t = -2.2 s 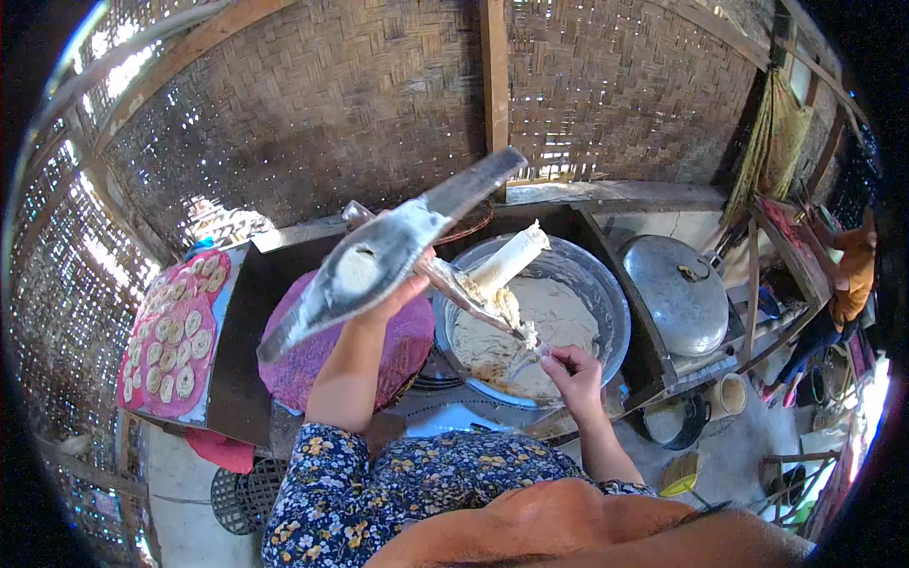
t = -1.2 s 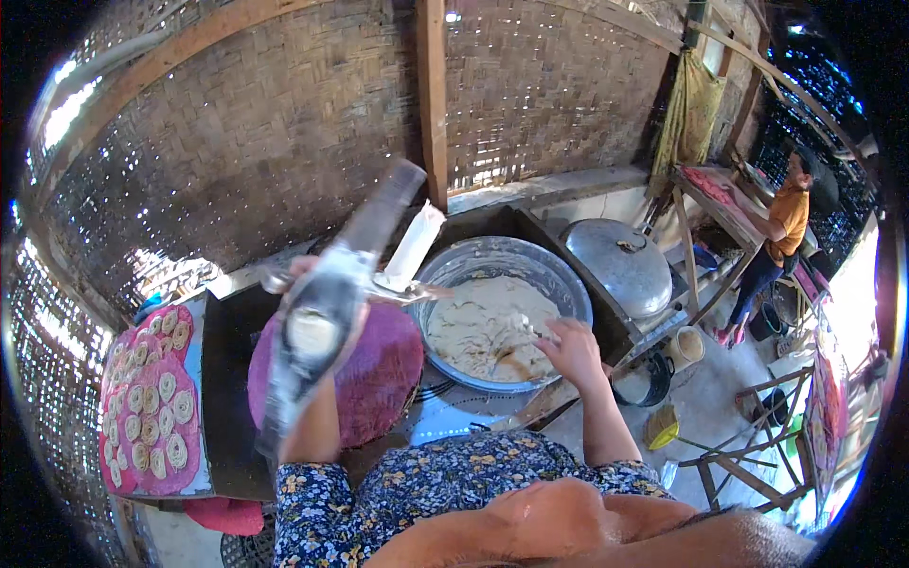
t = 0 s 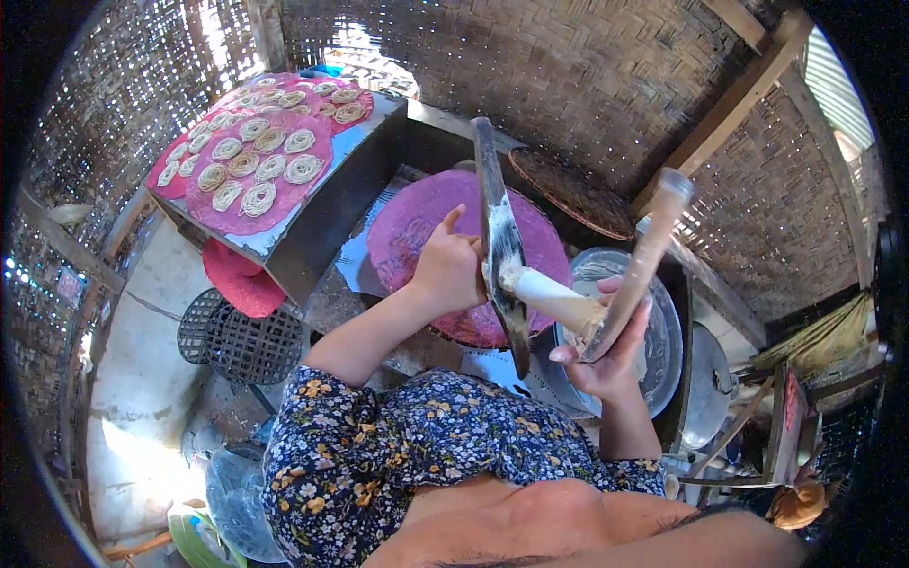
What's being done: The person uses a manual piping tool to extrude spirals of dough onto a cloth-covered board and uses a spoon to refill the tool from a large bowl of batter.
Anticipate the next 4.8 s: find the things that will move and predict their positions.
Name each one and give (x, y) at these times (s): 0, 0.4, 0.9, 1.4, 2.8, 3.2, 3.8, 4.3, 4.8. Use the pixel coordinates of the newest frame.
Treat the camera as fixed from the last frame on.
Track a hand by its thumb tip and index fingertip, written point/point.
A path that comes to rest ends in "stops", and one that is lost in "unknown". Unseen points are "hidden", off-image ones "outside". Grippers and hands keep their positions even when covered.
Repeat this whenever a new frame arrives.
dark two-handled dough press barrel: (501, 267) (516, 301) (510, 277) (527, 297) (509, 286) (536, 314) (533, 294) (434, 292) (410, 289)
wooden-handled white press plunger: (604, 319) (576, 308) (554, 267) (581, 274) (551, 280) (569, 302) (568, 304) (430, 259) (390, 260)
left hand: (496, 280)/(507, 244) (503, 304)/(513, 280) (510, 294)/(517, 244) (478, 163)/(515, 121) (417, 126)/(492, 113) (465, 152)/(537, 155) (509, 309)/(510, 302) (463, 271)/(459, 245) (441, 303)/(439, 267)
right hand: (548, 355)/(645, 296) (537, 355)/(596, 273) (573, 366)/(545, 314) (632, 340)/(564, 322) (596, 381)/(579, 344) (606, 403)/(590, 370) (595, 390)/(585, 345) (512, 320)/(506, 287) (483, 344)/(494, 321)

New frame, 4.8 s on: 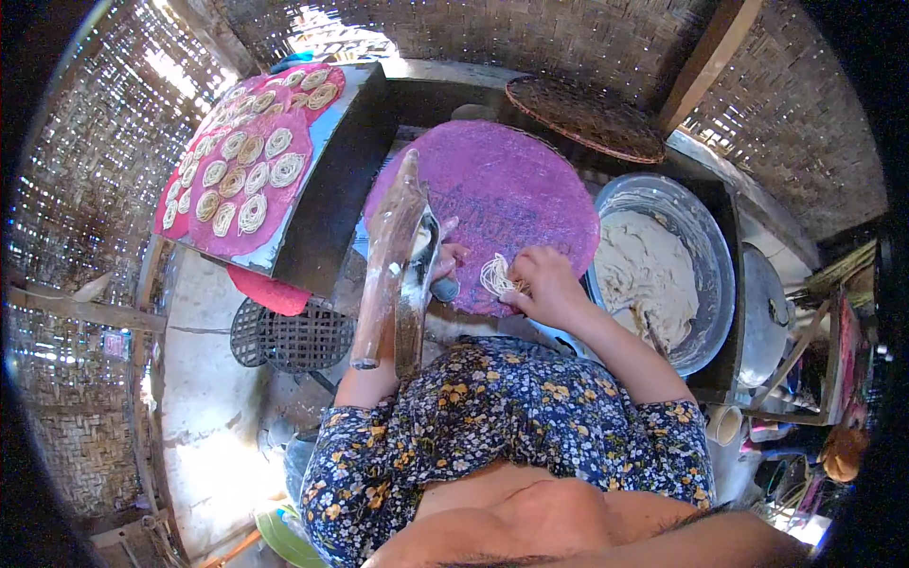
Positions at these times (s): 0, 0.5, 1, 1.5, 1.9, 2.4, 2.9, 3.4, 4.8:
dark two-handled dough press barrel: (420, 258) (431, 258) (435, 258) (434, 255) (438, 257) (535, 242) (532, 245) (521, 241) (516, 231)
wooden-handled white press plunger: (393, 234) (404, 235) (408, 236) (407, 235) (424, 231) (580, 221) (559, 223) (554, 218) (545, 218)
loose spiral of dough strands: (498, 277) (518, 267) (492, 281) (517, 267) (660, 274) hidden hidden hidden hidden
left hand: (454, 268)/(448, 227) (460, 261)/(449, 221) (463, 264)/(455, 227) (464, 262)/(453, 224) (461, 255)/(457, 224) (467, 135)/(511, 101) (420, 103)/(472, 80) (388, 84)/(449, 47) (422, 96)/(472, 76)
right hand: (510, 300)/(517, 273) (545, 246)/(538, 229) (491, 293)/(482, 272) (528, 281)/(520, 262) (653, 274)/(668, 251) (635, 277)/(580, 290) (612, 261)/(587, 290) (628, 285)/(614, 299) (604, 280)/(591, 271)

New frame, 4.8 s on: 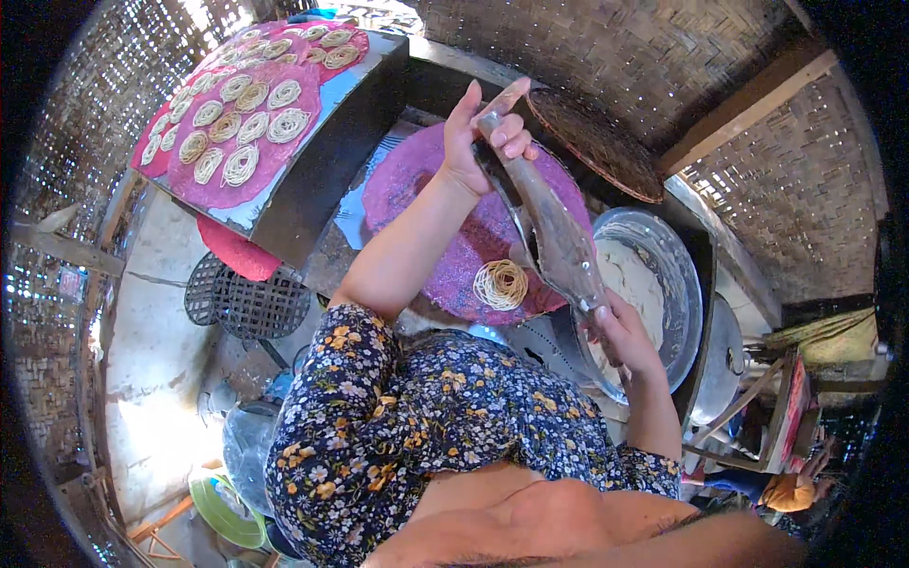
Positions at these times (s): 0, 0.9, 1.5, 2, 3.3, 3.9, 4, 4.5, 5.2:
dark two-handled dough press barrel: (528, 244) (473, 212) (474, 230) (508, 244) (528, 204) (630, 322) (629, 324) (631, 260) (596, 228)
wooden-handled white press plunger: (560, 239) (507, 200) (495, 207) (534, 235) (546, 175) (699, 354) (702, 375) (706, 334) (633, 308)
long metal spoon: (624, 373) (624, 373) (624, 373) (624, 373) (624, 373) (624, 373) (624, 373) (624, 373) (643, 379)
left hand: (469, 84)/(528, 81) (353, 64)/(408, 49) (313, 52)/(373, 37) (393, 76)/(463, 71) (549, 212)/(546, 162) (605, 299)/(619, 290) (610, 300)/(622, 292) (651, 273)/(668, 257) (606, 273)/(630, 234)
right hand: (599, 308)/(583, 295) (574, 264)/(569, 278) (569, 278)/(559, 253) (583, 303)/(574, 291) (584, 263)/(573, 254) (703, 334)/(753, 296) (723, 354)/(764, 317) (734, 387)/(739, 390) (657, 389)/(658, 387)

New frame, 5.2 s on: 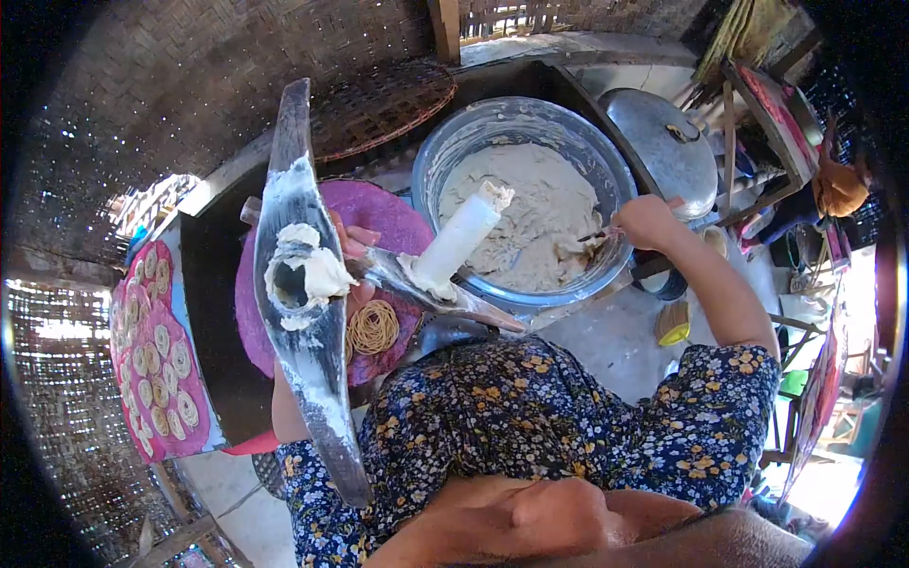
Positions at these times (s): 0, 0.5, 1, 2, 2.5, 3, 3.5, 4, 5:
dark two-handled dough press barrel: (301, 284) (311, 293) (338, 268) (449, 176) (410, 163) (456, 178) (383, 164) (431, 169) (410, 143)
wooden-handled white press plunger: (425, 280) (423, 288) (414, 282) (441, 236) (451, 233) (447, 243) (441, 236) (433, 226) (465, 202)
long metal spoon: (602, 236) (591, 244) (575, 240) (482, 185) (538, 138) (487, 189) (512, 149) (518, 163) (515, 169)
left hand: (362, 289)/(338, 239) (353, 266)/(342, 218) (342, 251)/(349, 221) (438, 186)/(427, 170) (428, 167)/(428, 145) (448, 191)/(435, 176) (402, 147)/(415, 133) (428, 182)/(414, 151) (423, 155)/(406, 135)
right hand: (623, 232)/(624, 228) (598, 247)/(596, 243) (592, 239)/(586, 232) (520, 183)/(512, 168) (596, 134)/(600, 108) (500, 188)/(514, 169) (542, 154)/(548, 133) (562, 149)/(574, 132) (545, 180)/(553, 165)

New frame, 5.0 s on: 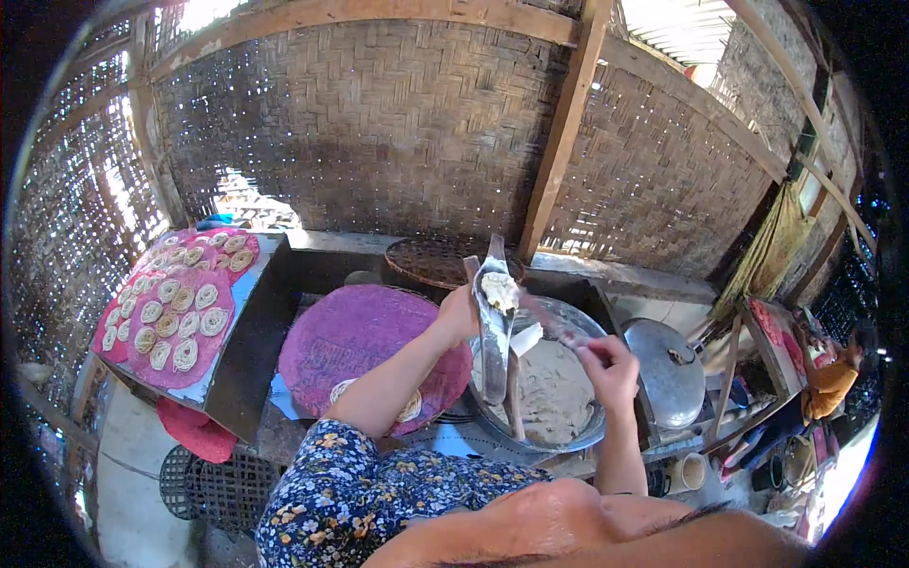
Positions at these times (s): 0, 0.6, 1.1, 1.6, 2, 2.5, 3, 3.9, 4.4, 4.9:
dark two-handled dough press barrel: (496, 301) (510, 317) (409, 271) (420, 308) (425, 352) (438, 373) (439, 379) (449, 359) (441, 342) (436, 335)
wooden-handled white press plunger: (513, 358) (519, 369) (473, 347) (504, 360) (526, 326) (463, 354) (546, 350) (480, 329) (467, 322) (465, 317)
long metal spoon: (565, 332) (569, 320) (600, 378) hidden hidden hidden hidden (545, 413) stops
left hand: (502, 313)/(495, 295) (507, 322)/(506, 304) (442, 297)/(448, 278) (449, 328)/(454, 278) (433, 373)/(437, 342) (449, 403)/(444, 368) (337, 282)/(412, 183) (364, 245)/(385, 256) (350, 229)/(368, 246) (335, 221)/(354, 239)
right hand: (578, 350)/(586, 343) (569, 338)/(580, 333) (608, 385)/(616, 378) (558, 353)/(487, 354) (507, 366)/(537, 278) (461, 423)/(466, 349) (531, 424)/(498, 403) (543, 380)/(521, 377) (547, 391)/(526, 380) (536, 387)/(522, 369)

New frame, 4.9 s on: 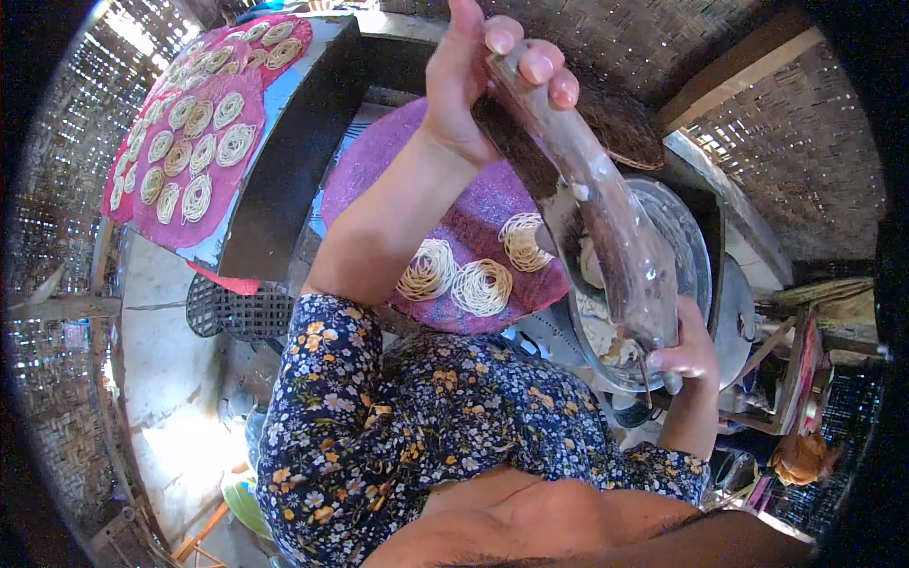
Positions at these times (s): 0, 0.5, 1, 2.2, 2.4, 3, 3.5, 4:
dark two-handled dough press barrel: (575, 244) (592, 247) (589, 231) (489, 202) (510, 198) (503, 177) (511, 204) (479, 176)
wooden-handled white press plunger: (628, 241) (637, 255) (626, 247) (533, 180) (549, 174) (539, 162) (547, 196) (515, 169)
left hand: (446, 7)/(485, 47) (586, 149)/(596, 170) (564, 220)/(561, 214) (365, 46)/(422, 34) (364, 39)/(416, 22) (312, 13)/outside (366, 39)/(426, 26) (344, 26)/(411, 5)
right hand: (653, 359)/(635, 296) (655, 359)/(636, 306) (644, 346)/(632, 291) (576, 230)/(555, 253) (598, 240)/(574, 237) (597, 244)/(582, 219) (596, 265)/(585, 243) (555, 229)/(543, 207)

